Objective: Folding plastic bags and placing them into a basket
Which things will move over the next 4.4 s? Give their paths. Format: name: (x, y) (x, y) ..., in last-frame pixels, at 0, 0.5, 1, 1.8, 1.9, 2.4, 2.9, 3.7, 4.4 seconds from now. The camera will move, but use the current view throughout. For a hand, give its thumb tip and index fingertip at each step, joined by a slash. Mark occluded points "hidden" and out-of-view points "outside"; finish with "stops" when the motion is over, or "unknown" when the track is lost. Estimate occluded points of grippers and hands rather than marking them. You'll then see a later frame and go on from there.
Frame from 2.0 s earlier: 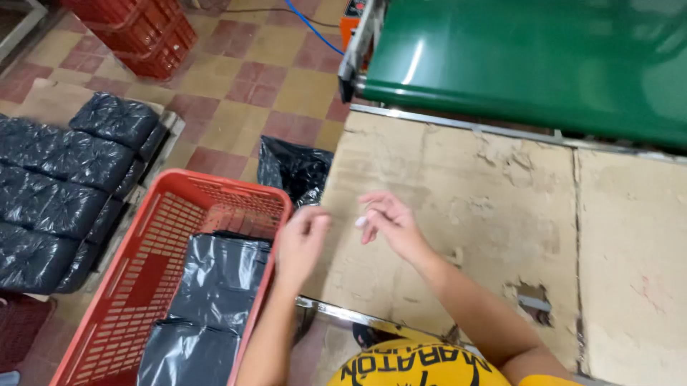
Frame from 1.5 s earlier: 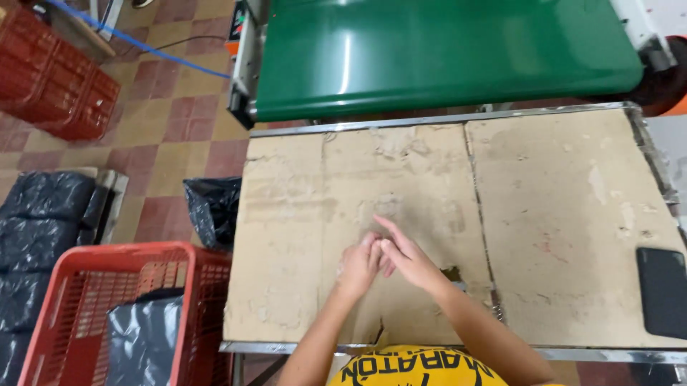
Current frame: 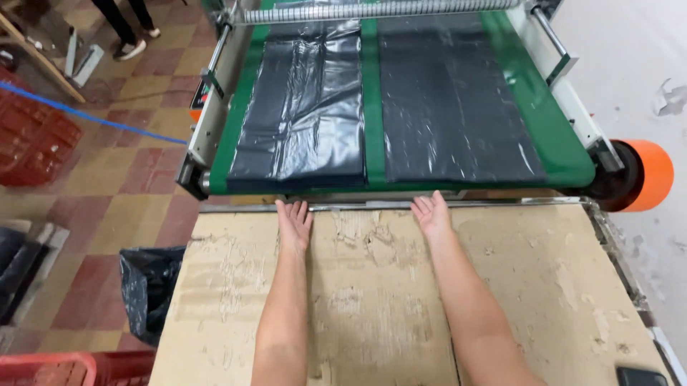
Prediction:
glossy black plastic bag stack: (304, 105) (266, 251) outside (283, 307) (281, 299) (275, 292) (259, 375) outside outside
left hand: (276, 199)/(291, 202) (247, 377)/(250, 351) outside (279, 343)/(267, 316) (293, 350)/(284, 317) (294, 312)/(290, 306) (178, 289)/(214, 298) outside (241, 375)/(224, 362)
right hand: (436, 190)/(428, 195) outside outside (354, 285)/(372, 281) (362, 273)/(377, 273) (335, 227)/(351, 225) outside outside outside

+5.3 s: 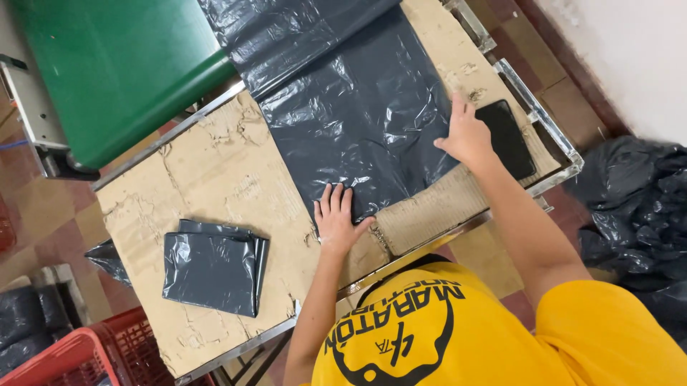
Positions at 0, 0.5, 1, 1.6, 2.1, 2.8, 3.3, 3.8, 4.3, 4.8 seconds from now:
matte black plastic bag stack: (338, 91) (334, 136) (323, 248) (343, 150) (341, 146) (346, 190) (364, 196) (402, 178) (349, 222) (192, 299)
left hand: (374, 221)/(350, 190) (316, 265)/(314, 257) (257, 374)/(255, 366) (250, 132)/(241, 133) (290, 124)/(307, 127) (314, 237)/(291, 222) (376, 241)/(366, 238) (354, 175)/(347, 181) (313, 224)/(310, 217) (162, 282)/(151, 282)
right hand: (434, 146)/(454, 99) (459, 155)/(470, 126) (524, 213)/(538, 154) (355, 50)/(350, 15) (349, 52)/(345, 42) (429, 200)/(420, 192) (384, 261)/(377, 245) (448, 209)/(445, 205) (380, 196)/(393, 191) (228, 265)/(227, 256)

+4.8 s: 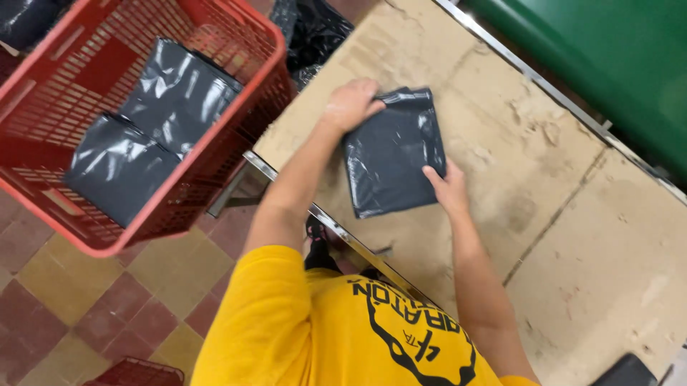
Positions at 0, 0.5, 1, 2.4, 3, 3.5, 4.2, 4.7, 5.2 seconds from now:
glossy black plastic bag stack: (408, 148) (413, 152) (104, 137) hidden hidden hidden hidden hidden hidden
matte black plastic bag stack: (394, 152) (387, 150) (72, 128) (97, 163) stops
glossy black plastic bag stack: hidden hidden hidden hidden hidden outside outside (450, 60) (383, 128)
matte black plastic bag stack: hidden hidden hidden hidden hidden outside outside (599, 172) (599, 172)
left hand: (385, 105)/(374, 90) (385, 116)/(385, 95) (11, 60)/(14, 66) (195, 102)/(191, 85) (444, 144)/(447, 141) (496, 71)/(494, 76) (481, 7)/(480, 19) (366, 167)/(368, 161) (385, 103)/(367, 81)
right hand: (424, 166)/(430, 160) (425, 154)/(444, 131) (157, 121)/(162, 97) (302, 158)/(305, 156) (524, 232)/(525, 225) (609, 176)/(603, 166) (631, 118)/(611, 121) (473, 193)/(507, 178) (482, 192)/(485, 184)

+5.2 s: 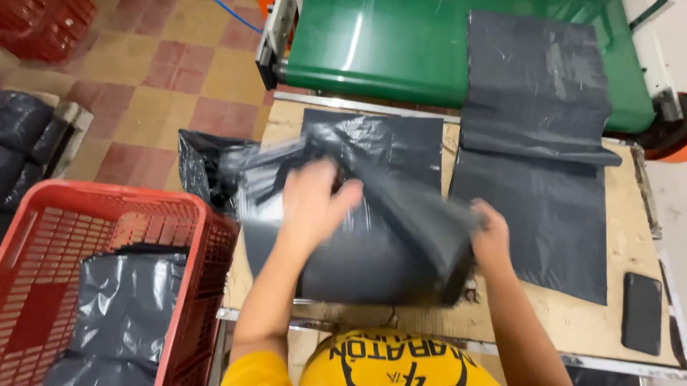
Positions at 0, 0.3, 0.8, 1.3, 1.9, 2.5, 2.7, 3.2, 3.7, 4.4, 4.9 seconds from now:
glossy black plastic bag stack: (365, 214) (363, 202) (364, 189) (364, 188) (365, 238) (383, 246) (361, 255) (368, 254) (343, 262) (320, 267) (320, 267)
matte black plastic bag stack: (537, 155) (537, 155) (537, 155) (537, 155) (537, 155) (537, 155) (537, 155) (537, 155) (532, 214) (533, 208) (612, 377)
left hand: (367, 199)/(339, 188) (376, 213)/(362, 191) (377, 219)/(368, 196) (377, 216)/(367, 199) (278, 176)/(305, 183) (307, 278)/(303, 265) (309, 304)/(304, 302) (322, 228)/(327, 241) (370, 255)/(366, 235) (451, 283)/(455, 267) outside
right hand: (468, 223)/(466, 215) (424, 179)/(432, 181) (429, 166)/(435, 166) (421, 129)/(428, 138) (436, 268)/(428, 267) (368, 294)/(354, 259) (333, 304)/(323, 278) (390, 312)/(388, 295) (571, 299)/(610, 301) (636, 299)/(662, 281) outside

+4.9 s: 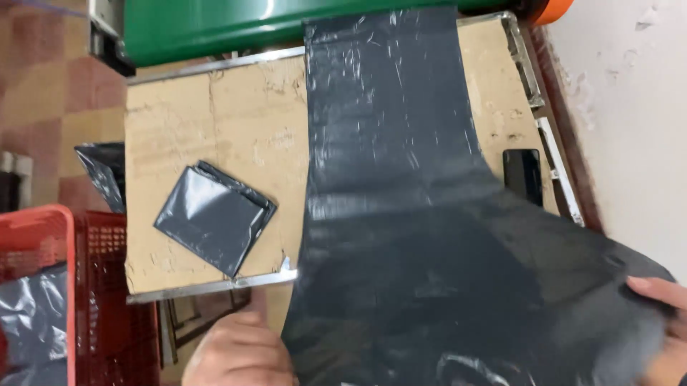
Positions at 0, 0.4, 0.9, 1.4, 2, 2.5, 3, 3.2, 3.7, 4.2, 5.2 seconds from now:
glossy black plastic bag stack: (215, 218) (215, 218) (215, 218) (215, 218) (215, 218) (215, 218) (215, 218) (215, 218) (215, 218) (159, 254) (21, 343)
matte black plastic bag stack: (413, 214) (384, 171) (384, 148) (391, 140) (401, 178) (415, 187) (446, 186) (448, 192) (362, 209) (208, 234) (21, 337)
left hand: (286, 376)/(284, 383) (254, 110)/(280, 111) (308, 115)/(300, 119) (332, 118)/(351, 125) (332, 172)/(314, 159) (387, 256)/(377, 250) (401, 175)/(389, 178) (408, 173)/(395, 171) (341, 195)/(329, 191) (182, 205)/(170, 202) outside
right hand: (618, 295)/(629, 269) (487, 129)/(493, 109) (438, 61)/(458, 36) (427, 75)/(430, 67) (468, 211)/(462, 203) (394, 251)/(387, 226) (472, 219)/(467, 222) (479, 227)/(478, 228) (405, 198)/(407, 186) (234, 221)/(237, 213) (13, 325)/(17, 294)

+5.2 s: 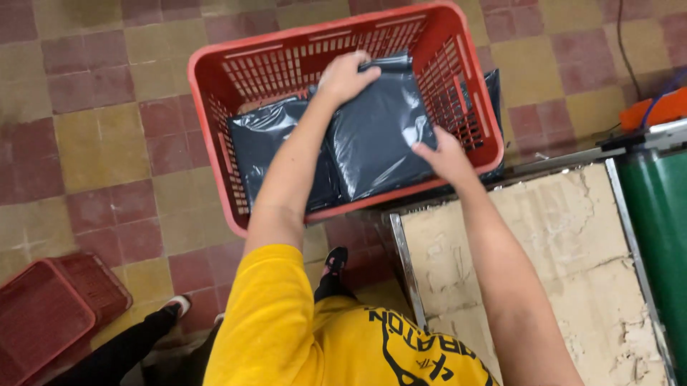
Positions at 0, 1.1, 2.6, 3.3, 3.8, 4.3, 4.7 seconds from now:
matte black plastic bag stack: (381, 129) (372, 131) hidden hidden (344, 161) stops
glossy black plastic bag stack: hidden hidden outside outside outside (527, 340) (531, 321)
left hand: (378, 71)/(370, 67) (387, 85)/(364, 82) (653, 293)/(643, 291) (642, 290)/(614, 281) (494, 342)/(485, 333) (544, 323)/(546, 304) (496, 335)/(511, 317)
right hand: (413, 144)/(432, 125) (360, 164)/(378, 157) outside outside outside (582, 371)/(581, 377) (587, 355)/(587, 361)

